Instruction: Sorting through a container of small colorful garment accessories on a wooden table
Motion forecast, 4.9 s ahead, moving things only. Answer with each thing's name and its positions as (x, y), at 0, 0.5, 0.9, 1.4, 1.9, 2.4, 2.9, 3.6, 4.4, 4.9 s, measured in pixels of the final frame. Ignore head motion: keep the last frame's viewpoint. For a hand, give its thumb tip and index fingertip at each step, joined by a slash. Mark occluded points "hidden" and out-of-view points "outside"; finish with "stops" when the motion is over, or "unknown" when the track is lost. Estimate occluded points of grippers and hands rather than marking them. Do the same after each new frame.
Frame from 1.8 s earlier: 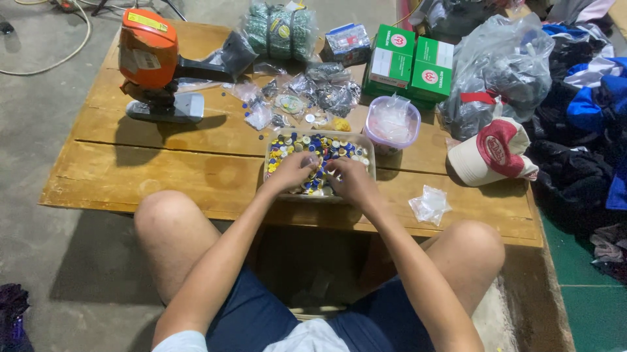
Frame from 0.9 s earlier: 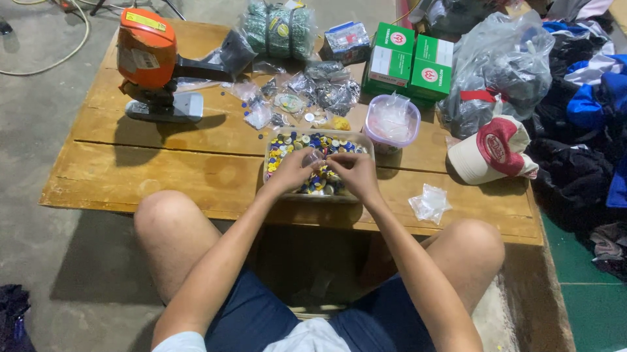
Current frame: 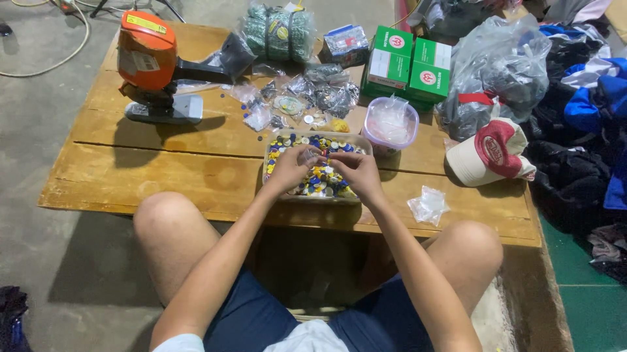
small clear plastic bag: (310, 157) (311, 159) (316, 166) (314, 163) (319, 159) (292, 146) (303, 158) stops
left hand: (318, 160)/(321, 150) (316, 168)/(321, 156) (316, 175)/(321, 165) (318, 174)/(325, 158) (327, 168)/(327, 156) (303, 153)/(291, 149) (316, 165)/(315, 163) (317, 158)/(324, 156) (323, 161)/(325, 156) (324, 158)/(325, 153)
right hand: (329, 161)/(329, 151) (326, 160)/(324, 151) (323, 172)/(321, 164) (317, 171)/(321, 157) (327, 159)/(328, 156) (337, 169)/(334, 166) (331, 174)/(322, 170) (331, 158)/(331, 155) (327, 165)/(328, 158) (326, 163)/(329, 157)

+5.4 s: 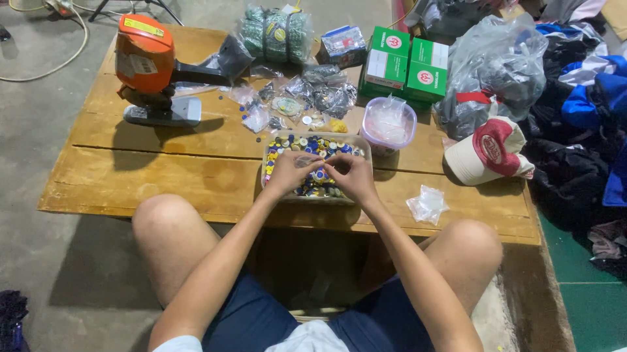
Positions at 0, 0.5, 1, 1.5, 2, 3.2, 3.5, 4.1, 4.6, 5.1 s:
left hand: (325, 166)/(324, 157) (315, 163)/(317, 158) (317, 170)/(318, 164) (322, 165)/(323, 159) (318, 163)/(317, 158) (312, 160)/(313, 155) (315, 161)/(317, 155) (320, 165)/(321, 158) stops

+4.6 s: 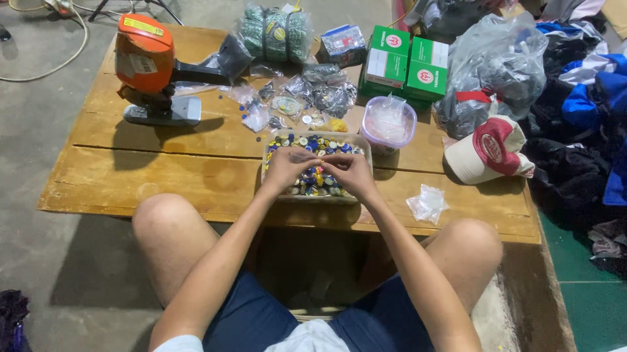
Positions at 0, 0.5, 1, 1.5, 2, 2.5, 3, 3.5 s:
small clear plastic bag: (302, 157) (305, 159) (311, 166) (311, 166) (312, 166) (303, 155) (305, 169) (307, 168)
left hand: (322, 164)/(320, 157) (322, 164)/(317, 158) (320, 172)/(317, 166) (319, 173)/(320, 165) (322, 175)/(322, 166) (316, 166)/(313, 156) (313, 178)/(314, 170) (316, 174)/(316, 169)
right hand: (317, 166)/(316, 157) (324, 157)/(326, 150) (319, 167)/(312, 159) (321, 165)/(317, 157) (320, 168)/(317, 160) (331, 172)/(327, 163) (324, 181)/(321, 177) (327, 173)/(320, 167)

